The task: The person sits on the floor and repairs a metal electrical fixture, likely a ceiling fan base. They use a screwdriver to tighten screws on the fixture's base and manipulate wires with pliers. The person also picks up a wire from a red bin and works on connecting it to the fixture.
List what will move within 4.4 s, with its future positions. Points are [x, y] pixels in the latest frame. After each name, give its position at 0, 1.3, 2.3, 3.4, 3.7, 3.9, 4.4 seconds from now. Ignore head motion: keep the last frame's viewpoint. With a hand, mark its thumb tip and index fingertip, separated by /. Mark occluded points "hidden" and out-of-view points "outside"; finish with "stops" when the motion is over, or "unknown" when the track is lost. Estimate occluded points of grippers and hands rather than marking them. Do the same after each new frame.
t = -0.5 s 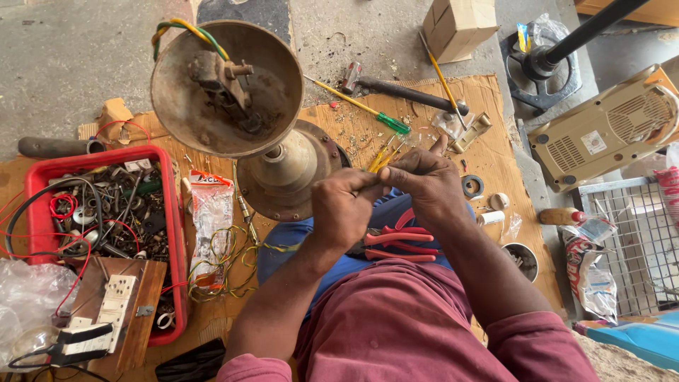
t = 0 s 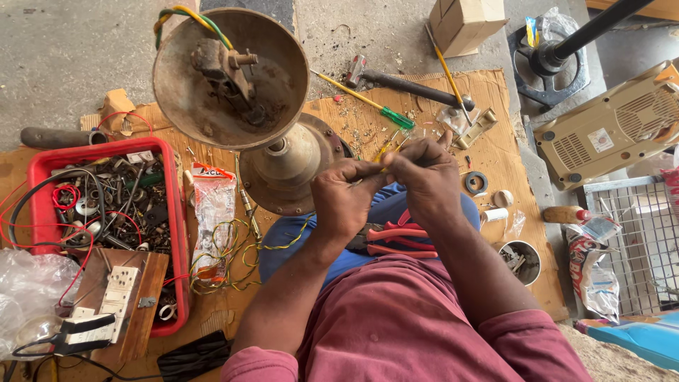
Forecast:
left hand: [389, 175]/[383, 167] [381, 168]/[378, 167] [369, 174]/[370, 164] [379, 181]/[381, 174] [379, 178]/[386, 173] [381, 176]/[383, 170] [372, 183]/[377, 179]
right hand: [397, 152]/[402, 159] [401, 149]/[389, 150] [419, 140]/[400, 150] [411, 160]/[410, 152] [384, 168]/[392, 173] [386, 159]/[399, 169] [382, 169]/[374, 158]

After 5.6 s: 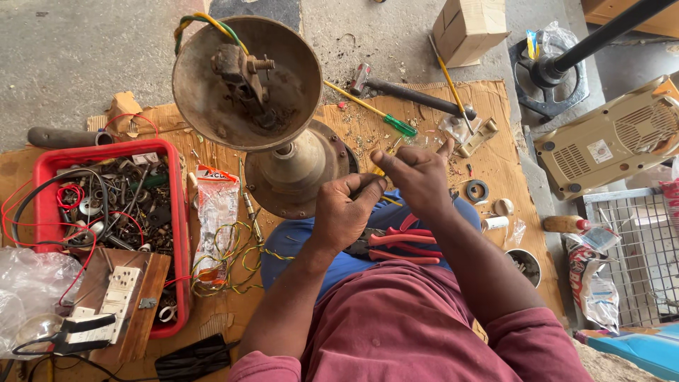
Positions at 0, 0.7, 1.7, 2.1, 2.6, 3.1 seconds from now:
left hand: [382, 183]/[388, 183] [377, 180]/[383, 179] [373, 182]/[378, 184] [381, 192]/[384, 181] stops
right hand: [385, 152]/[397, 180] [385, 152]/[389, 175] [436, 131]/[421, 159] [437, 176]/[430, 170] [402, 188]/[401, 177] [419, 173]/[408, 166]

